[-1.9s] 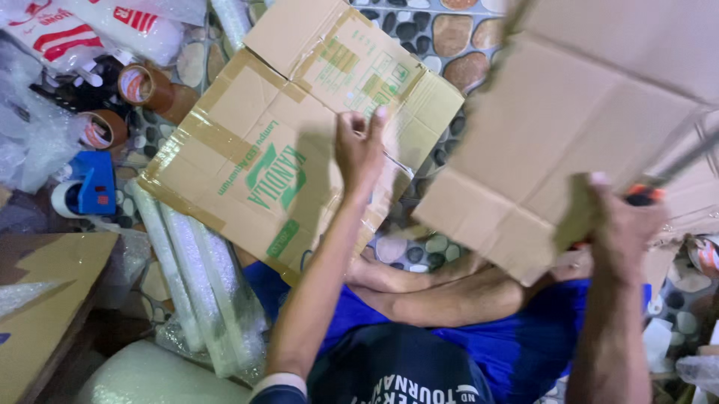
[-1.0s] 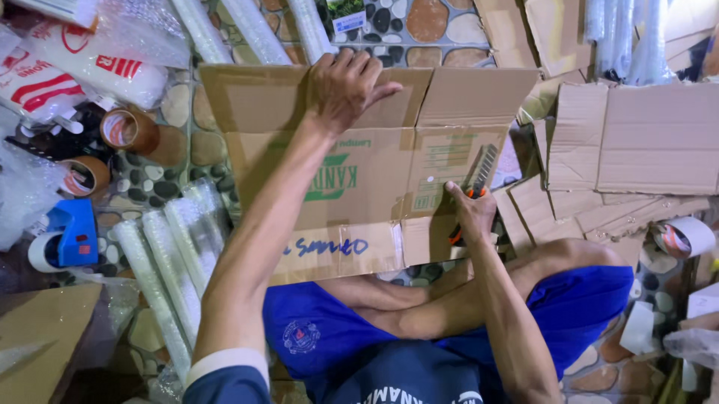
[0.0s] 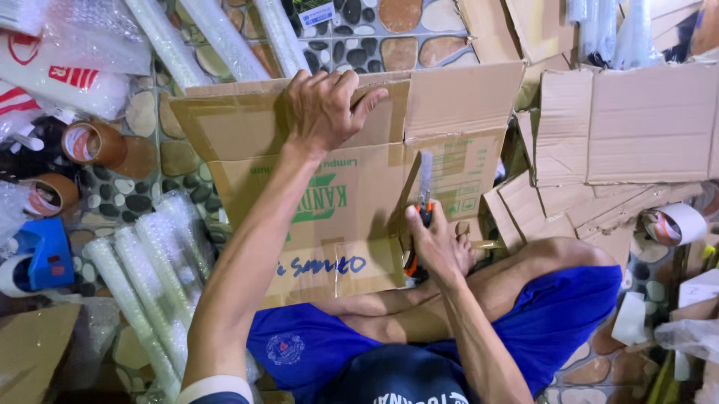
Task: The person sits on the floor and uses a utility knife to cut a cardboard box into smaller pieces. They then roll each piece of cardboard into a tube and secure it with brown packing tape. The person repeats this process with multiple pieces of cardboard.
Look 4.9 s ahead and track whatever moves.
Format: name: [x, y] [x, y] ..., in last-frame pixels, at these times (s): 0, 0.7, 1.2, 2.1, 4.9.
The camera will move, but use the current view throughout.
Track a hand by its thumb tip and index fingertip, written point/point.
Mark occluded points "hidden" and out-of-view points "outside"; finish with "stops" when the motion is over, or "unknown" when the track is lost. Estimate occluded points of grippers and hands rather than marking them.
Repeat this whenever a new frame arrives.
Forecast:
flattened Kandila cardboard box: [348, 180] [347, 178] [347, 187] [341, 180] [310, 184]
orange and black utility knife: [424, 209] [410, 201] [412, 238] [459, 183] [401, 157]
left hand: [388, 98]/[349, 103] [375, 94]/[347, 122] [371, 101]/[344, 133] [365, 97]/[323, 120] [313, 68]/[286, 71]
right hand: [411, 216]/[424, 220] [403, 213]/[418, 217] [404, 250]/[425, 251] [430, 196]/[451, 197] [392, 183]/[411, 165]

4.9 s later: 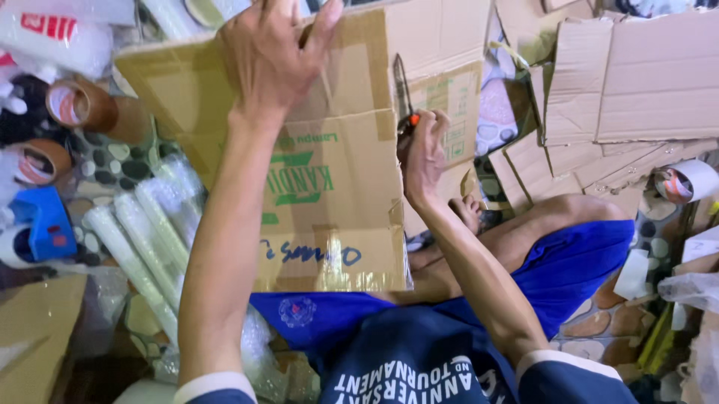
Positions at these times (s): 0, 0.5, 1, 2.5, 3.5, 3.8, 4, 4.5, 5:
flattened Kandila cardboard box: [320, 146] [286, 151] [293, 129] [265, 134] [86, 319] [4, 403] outside outside outside
orange and black utility knife: [409, 120] [599, 87] [551, 133] [418, 189] [636, 135] [559, 79] [479, 73] [439, 142] [418, 168]
narrow cardboard piece: hidden [511, 99] [502, 118] [470, 111] [595, 88] [481, 93] [402, 123] [393, 151] [371, 164]
dark blue tape dispenser: hidden hidden hidden hidden hidden [263, 181] [263, 181] [265, 175] [189, 146]
left hand: [325, 11]/[291, 18] [256, 12]/[177, 21] [343, 52]/outside [454, 38]/[423, 60] unknown
right hand: [399, 149]/[419, 129] [567, 105]/[583, 102] [531, 139]/[532, 133] [413, 199]/[427, 204] [616, 126]/[624, 138] [528, 82]/[536, 90] [448, 91]/[468, 94] [418, 160]/[436, 158] [414, 197]/[423, 178]

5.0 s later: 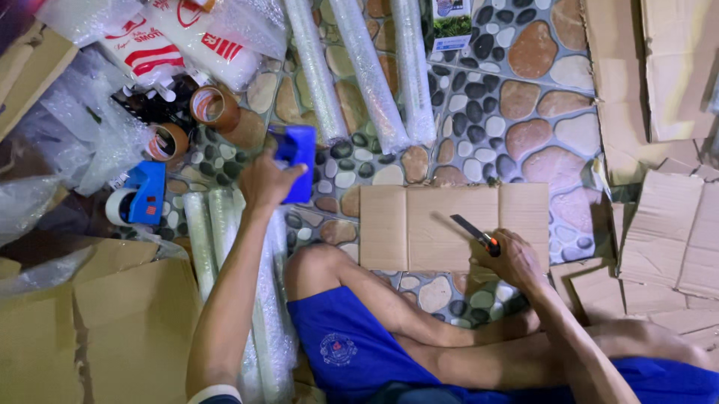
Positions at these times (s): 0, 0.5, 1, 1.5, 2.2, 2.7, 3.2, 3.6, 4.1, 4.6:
orange and black utility knife: [489, 242] [519, 216] [573, 210] stops
narrow cardboard piece: [453, 228] [424, 201] [428, 216] [428, 233] [432, 232] [430, 230] [426, 231] [441, 247] [452, 220] [445, 219]
dark blue tape dispenser: [292, 163] [262, 122] stops
bubble-wrapped tube: [247, 269] [247, 269] [247, 269] [247, 269] [247, 269] [247, 269] [263, 272] [398, 239] [437, 239] [434, 228]
left hand: [307, 173]/[278, 154] [402, 223]/[397, 182] [396, 276]/[418, 224] [414, 263]/[409, 250] [427, 252]/[428, 245] [383, 245]/[380, 241] [286, 316]/[249, 291] [384, 260]/[398, 227] [451, 263]/[443, 234] [455, 247]/[451, 194]
right hand: [478, 270]/[491, 254] [495, 215]/[511, 222] [462, 275]/[445, 226] [445, 263]/[448, 253] [464, 267]/[469, 244] [459, 267]/[465, 247] [448, 277]/[459, 252] [456, 281]/[461, 271] [473, 263]/[470, 262] [465, 247]/[469, 193]

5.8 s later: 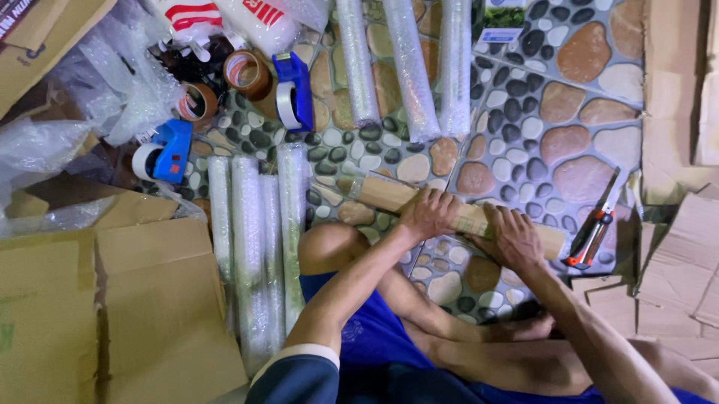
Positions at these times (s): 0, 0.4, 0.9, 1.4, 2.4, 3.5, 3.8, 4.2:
narrow cardboard piece: [458, 217] [461, 202] [457, 189] [426, 198] [448, 213] stops
bubble-wrapped tube: [458, 217] [460, 201] [455, 188] [425, 198] [448, 214] stops
brown packing tape roll: [247, 73] [247, 73] [232, 68] [472, 237] [457, 250] [459, 245] stops
left hand: [460, 234]/[455, 205] [452, 187]/[440, 173] [386, 156]/[382, 141] [432, 200]/[433, 187] [451, 225]/[449, 197] [447, 234]/[450, 194] stops
right hand: [469, 241]/[486, 204] [353, 169]/[336, 136] [230, 89]/[233, 80] [486, 227]/[482, 229] [448, 266]/[452, 249] [455, 262]/[480, 238] stops

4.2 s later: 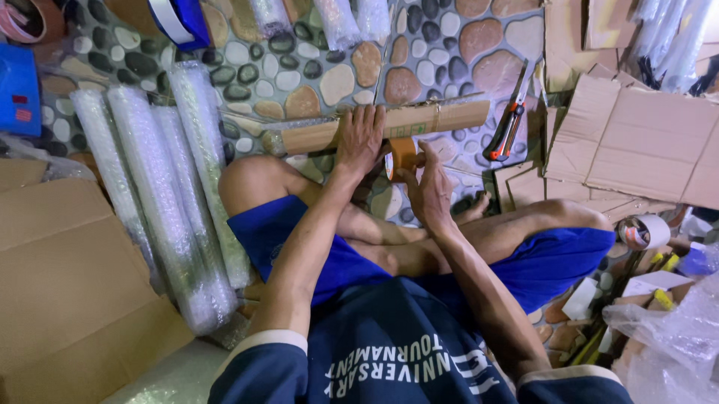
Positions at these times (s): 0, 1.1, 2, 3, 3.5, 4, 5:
left hand: [388, 149]/[384, 108] [397, 141]/[384, 108] [397, 124]/[386, 106] [388, 122]/[384, 111] [399, 148]/[384, 111] [393, 133]/[389, 109] [388, 152]/[380, 130]
right hand: [400, 177]/[424, 149] [390, 173]/[393, 139] [391, 169]/[398, 165] [387, 176]/[385, 172] [407, 174]/[414, 166] [423, 182]/[423, 183] [378, 113]/[379, 109]

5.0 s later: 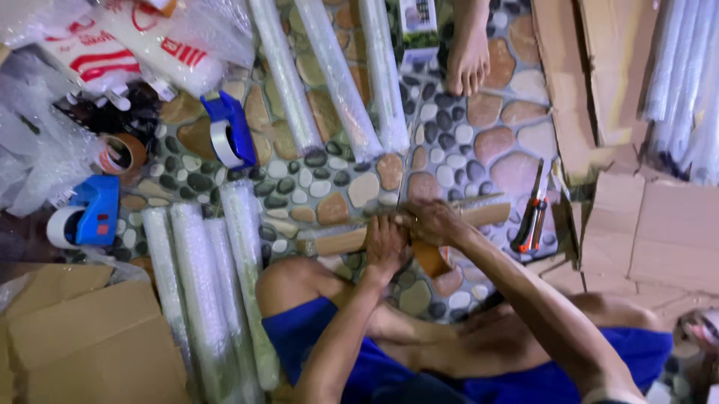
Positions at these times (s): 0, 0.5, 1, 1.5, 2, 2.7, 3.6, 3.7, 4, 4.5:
narrow cardboard piece: [410, 227] [402, 208] [451, 287] [374, 238] [379, 236] [534, 235] [349, 222] [347, 228] [352, 220] [417, 239]
bubble-wrapped tube: [410, 227] [402, 208] [451, 287] [369, 244] [373, 242] hidden hidden hidden hidden hidden
brown packing tape roll: [433, 257] [436, 253] [454, 294] [389, 282] [480, 258] [569, 287] [455, 273] [449, 278] [462, 271] [454, 263]
left hand: [412, 251]/[403, 229] [396, 222]/[409, 188] [444, 283]/[437, 244] [395, 250]/[381, 233] [446, 256]/[441, 239] [537, 237]/[543, 185] [297, 189]/[252, 190] [407, 265]/[394, 217] [441, 274]/[447, 254] [435, 299]/[444, 192]
right hand: [399, 222]/[400, 215] [425, 276]/[438, 263] [443, 299]/[456, 304] [395, 308]/[397, 280] [471, 264]/[491, 262] [609, 292]/[609, 308] [435, 278]/[456, 284] [439, 284]/[456, 287] [457, 277]/[461, 280] [471, 258]/[474, 264]

